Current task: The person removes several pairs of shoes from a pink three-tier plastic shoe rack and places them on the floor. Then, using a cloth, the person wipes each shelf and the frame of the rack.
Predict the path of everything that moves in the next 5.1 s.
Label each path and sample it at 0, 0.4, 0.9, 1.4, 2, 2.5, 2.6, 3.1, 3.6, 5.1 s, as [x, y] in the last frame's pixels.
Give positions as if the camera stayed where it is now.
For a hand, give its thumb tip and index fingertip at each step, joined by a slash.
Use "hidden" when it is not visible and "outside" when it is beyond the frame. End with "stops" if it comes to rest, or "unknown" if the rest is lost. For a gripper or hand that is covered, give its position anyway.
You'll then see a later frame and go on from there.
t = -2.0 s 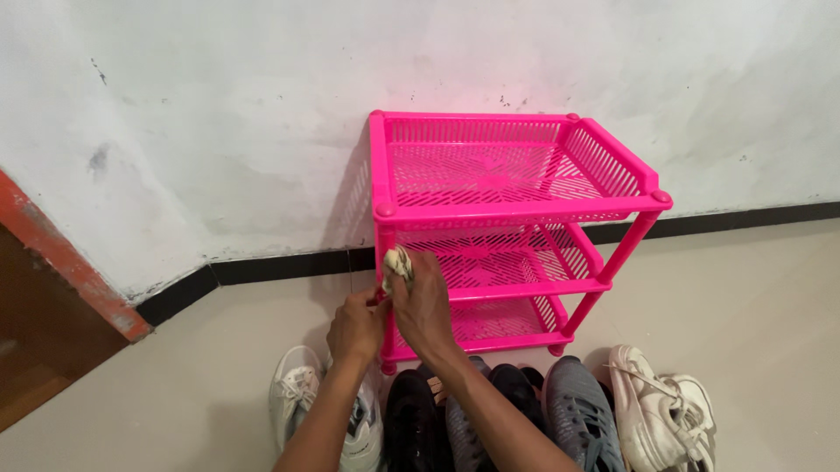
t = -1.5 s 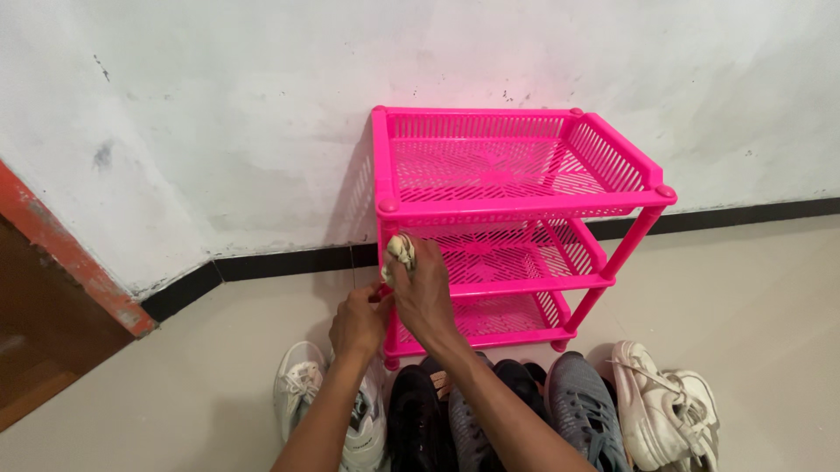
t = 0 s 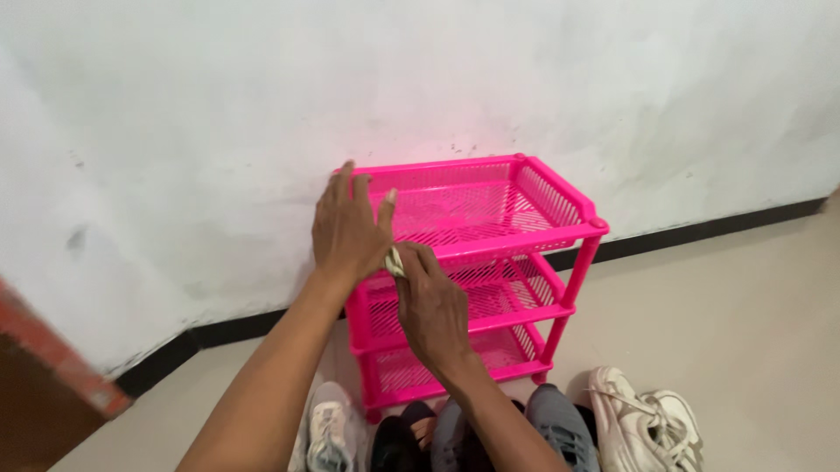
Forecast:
crumpled pale yellow cloth: [394, 262] [496, 240] [544, 230] [416, 253] [571, 225] [463, 240] [433, 247] [503, 233] [557, 222] [558, 222]
left hand: [392, 198]/[364, 179] [396, 210]/[362, 189] [401, 220]/[366, 200] [400, 223]/[367, 207] [395, 219]/[374, 217] [382, 217]/[373, 219] [379, 216]/[373, 219] [377, 223]/[371, 223] stops
right hand: [401, 268]/[398, 244] [500, 245]/[495, 232] [543, 235]/[545, 221] [430, 258]/[426, 238] [572, 229]/[570, 219] [462, 244]/[464, 231] [437, 252]/[438, 239] [503, 236]/[504, 230] [554, 227]/[551, 215] [558, 222]/[557, 215]

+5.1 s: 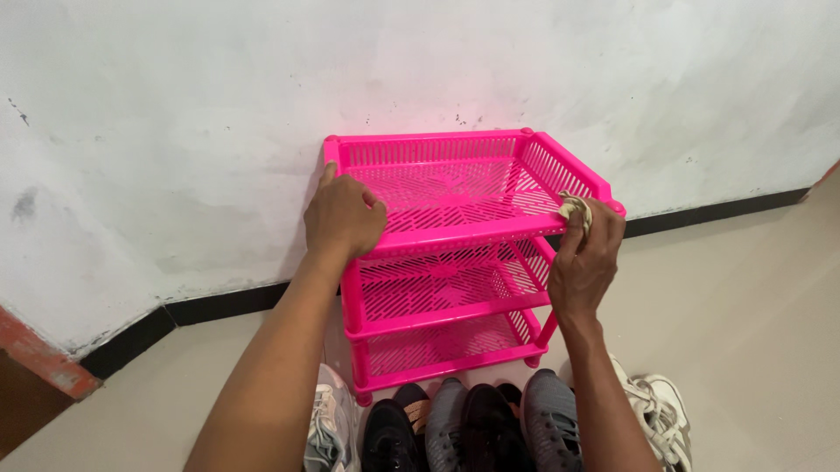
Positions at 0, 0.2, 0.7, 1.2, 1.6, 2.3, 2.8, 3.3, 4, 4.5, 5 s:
crumpled pale yellow cloth: [575, 211] [558, 216] [434, 240] [525, 223] [570, 221] [460, 239] [582, 215] [521, 230] [462, 243] [445, 240] [561, 236]
right hand: [576, 211]/[573, 203] [561, 216]/[558, 207] [438, 245]/[439, 223] [530, 229]/[527, 216] [567, 226]/[568, 209] [461, 244]/[465, 226] [576, 219]/[579, 207] [521, 235]/[522, 218] [460, 253]/[464, 233] [453, 250]/[452, 230] [554, 242]/[560, 228]

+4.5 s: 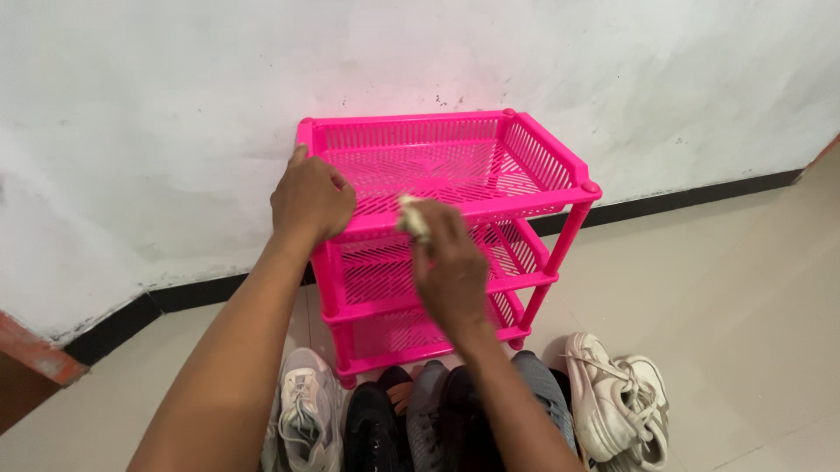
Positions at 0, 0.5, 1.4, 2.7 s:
crumpled pale yellow cloth: [412, 219] [527, 214] [421, 295] [435, 295]
right hand: [420, 229]/[418, 209] [520, 220]/[527, 206] [418, 301]/[416, 294] [440, 298]/[433, 293]

